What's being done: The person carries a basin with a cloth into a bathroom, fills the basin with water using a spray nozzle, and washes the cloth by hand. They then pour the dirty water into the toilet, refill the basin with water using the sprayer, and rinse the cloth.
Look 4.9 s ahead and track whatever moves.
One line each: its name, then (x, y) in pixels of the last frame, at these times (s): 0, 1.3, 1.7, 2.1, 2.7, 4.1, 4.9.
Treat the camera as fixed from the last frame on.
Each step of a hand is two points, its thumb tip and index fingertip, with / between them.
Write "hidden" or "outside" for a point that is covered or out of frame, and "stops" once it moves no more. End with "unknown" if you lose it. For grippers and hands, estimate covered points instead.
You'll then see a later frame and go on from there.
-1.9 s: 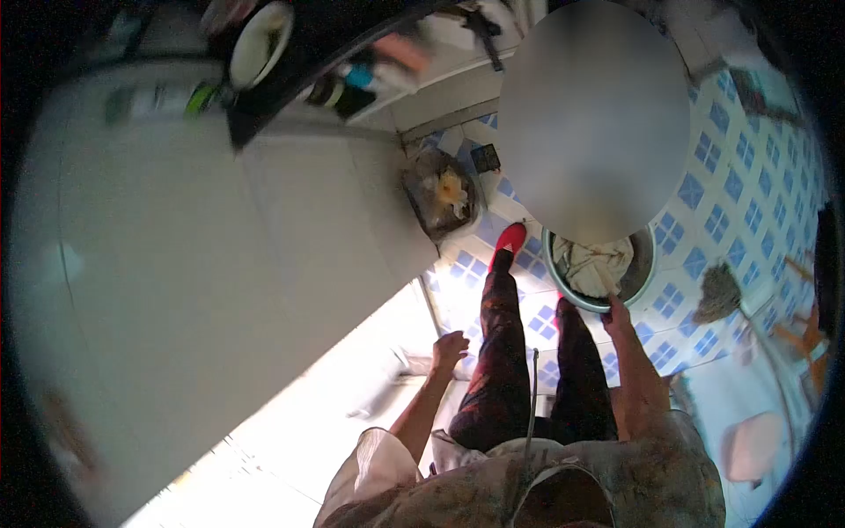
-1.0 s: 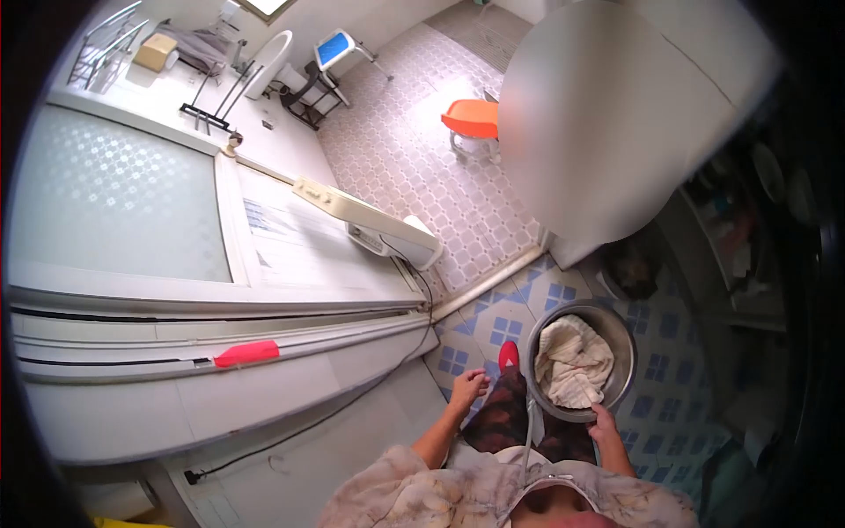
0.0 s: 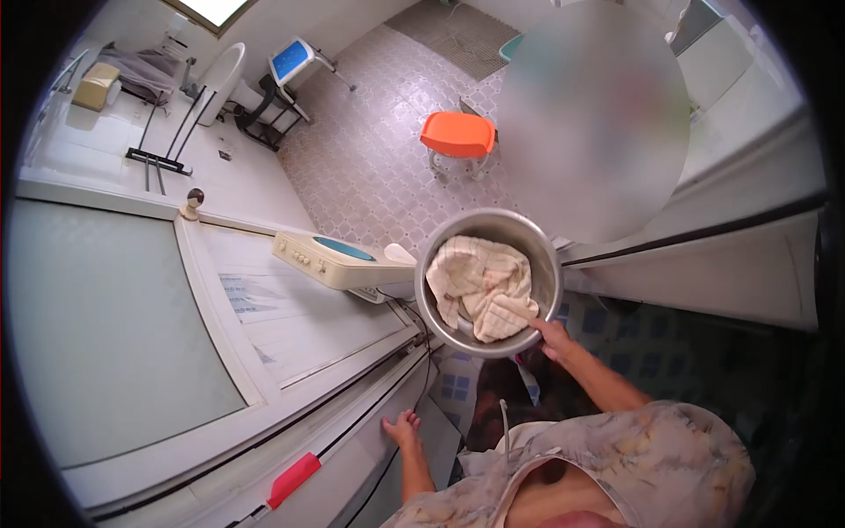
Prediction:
stainless steel basin: (488, 282) (519, 131) (521, 119) (508, 102) (461, 70) (449, 38) (464, 64)
cream checked cloth: (481, 286) (509, 130) (514, 117) (501, 100) (455, 68) (447, 37) (463, 63)
left hand: (404, 414)/(385, 417) (395, 319)/(401, 321) (368, 270)/(374, 274) (348, 194)/(354, 200) (314, 121)/(318, 131) (355, 19)/(353, 22) (452, 52)/(447, 53)
right hand: (530, 320)/(525, 319) (530, 166)/(532, 171) (534, 154)/(534, 158) (514, 135)/(516, 141) (462, 98)/(462, 103) (450, 46)/(451, 50) (479, 71)/(480, 76)

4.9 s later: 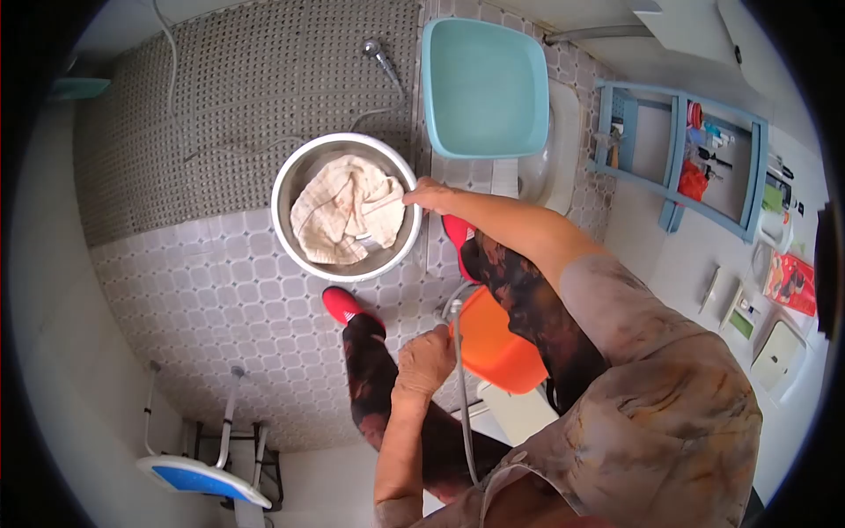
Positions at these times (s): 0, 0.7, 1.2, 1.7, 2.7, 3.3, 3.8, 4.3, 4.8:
cream checked cloth: (346, 209) (333, 199) stops
left hand: (458, 339)/(443, 343) (380, 277)/(373, 284) (360, 235)/(344, 231) (366, 188)/(335, 182) (369, 184)/(333, 182) unknown
right hand: (401, 201)/(404, 201) (383, 179)/(385, 181) (394, 193)/(401, 160) (337, 95)/(315, 71) unknown

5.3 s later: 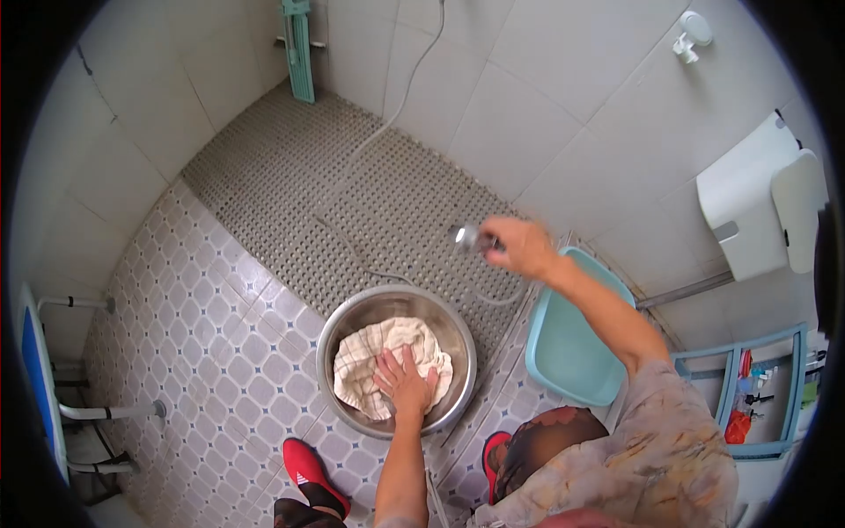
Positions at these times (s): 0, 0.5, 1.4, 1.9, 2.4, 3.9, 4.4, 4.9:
chrome spray nozzle with hose: (481, 242) (432, 350) stops
right hand: (490, 255)/(488, 238) (431, 351)/(425, 333) outside outside outside outside unknown

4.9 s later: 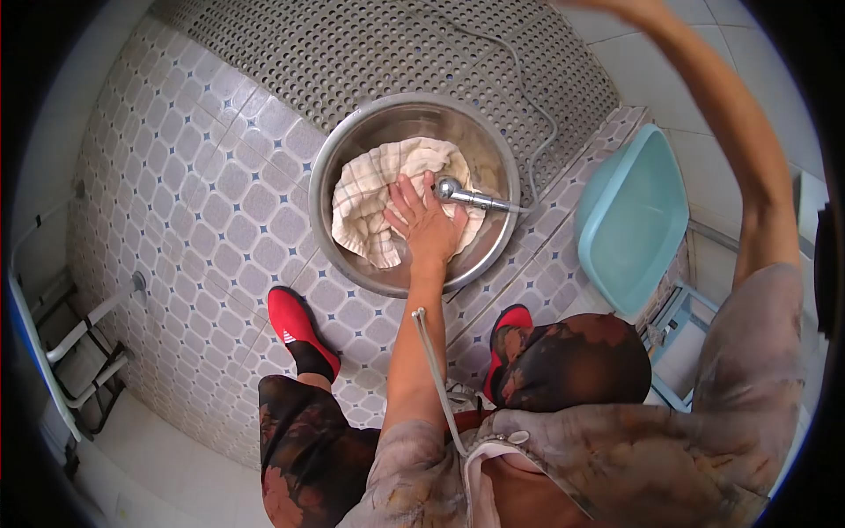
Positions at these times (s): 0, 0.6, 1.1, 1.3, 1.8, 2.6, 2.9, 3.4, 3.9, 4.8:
cream checked cloth: (400, 198) (400, 198) (400, 198) (400, 198) (400, 198) (400, 198) (400, 198) (400, 198) (397, 198) (437, 197)
chrome spray nozzle with hose: (466, 195) (461, 192) (469, 196) (473, 204) (446, 265) (459, 251) (467, 248) (481, 263) (467, 261) (466, 280)
left hand: (460, 209)/(423, 175) (460, 216)/(426, 176) (395, 202)/(393, 187) (395, 215)/(386, 202) (404, 205)/(413, 196) (406, 200)/(425, 185) (425, 200)/(422, 178) (427, 203)/(410, 187) (415, 220)/(417, 208) (421, 225)/(422, 223)
right hand: outside (475, 207)/(473, 190) (473, 218)/(470, 198) (478, 217)/(474, 195) (463, 265)/(445, 241) (459, 245)/(450, 224) (450, 205)/(442, 199) (423, 206)/(412, 205) (432, 183)/(425, 169) (454, 201)/(436, 160)

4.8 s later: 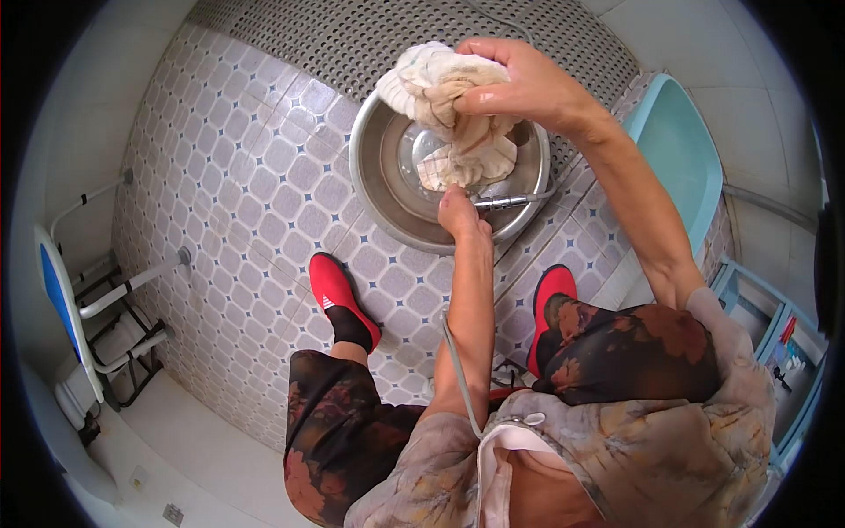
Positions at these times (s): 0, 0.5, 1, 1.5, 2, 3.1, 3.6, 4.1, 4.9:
cream checked cloth: (452, 108) (434, 142) (439, 136) (439, 168) (449, 175) (419, 169) (438, 155) (431, 137) (430, 167)
left hand: (457, 184)/(458, 184) (472, 180)/(468, 180) (418, 167)/(421, 172) (407, 188)/(427, 172) (434, 170)/(449, 156) (397, 182)/(415, 163) (424, 164)/(433, 151) (410, 165)/(407, 158) (393, 172)/(406, 168)
right hand: (463, 103)/(449, 82) (473, 147)/(463, 113) (476, 127)/(466, 108) (420, 251)/(425, 234) (445, 172)/(454, 173) (410, 234)/(400, 217) (421, 172)/(434, 177) (474, 132)/(471, 117) (427, 151)/(417, 129)

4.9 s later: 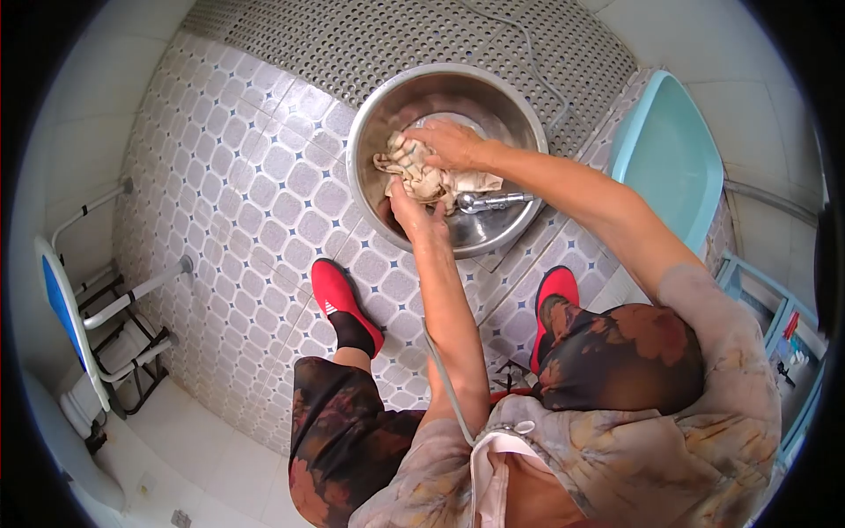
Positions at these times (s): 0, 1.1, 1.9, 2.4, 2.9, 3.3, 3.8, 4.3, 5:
cream checked cloth: (428, 172) (449, 165) (475, 173) (457, 179) (428, 133) (444, 152) (443, 152) (453, 177) (469, 168)
left hand: (391, 177)/(404, 172) (387, 156)/(410, 139) (415, 168)/(430, 156) (426, 154)/(447, 144) (314, 154)/(343, 149) (465, 175)/(466, 171) (418, 178)/(405, 179) (397, 163)/(418, 149) (434, 152)/(451, 139)
right hand: (425, 155)/(414, 132) (450, 137)/(462, 139) (416, 209)/(417, 203) (427, 158)/(437, 154) (482, 18)/(479, 59) (456, 131)/(460, 121) (448, 132)/(447, 98) (403, 225)/(406, 210) (440, 115)/(451, 109)

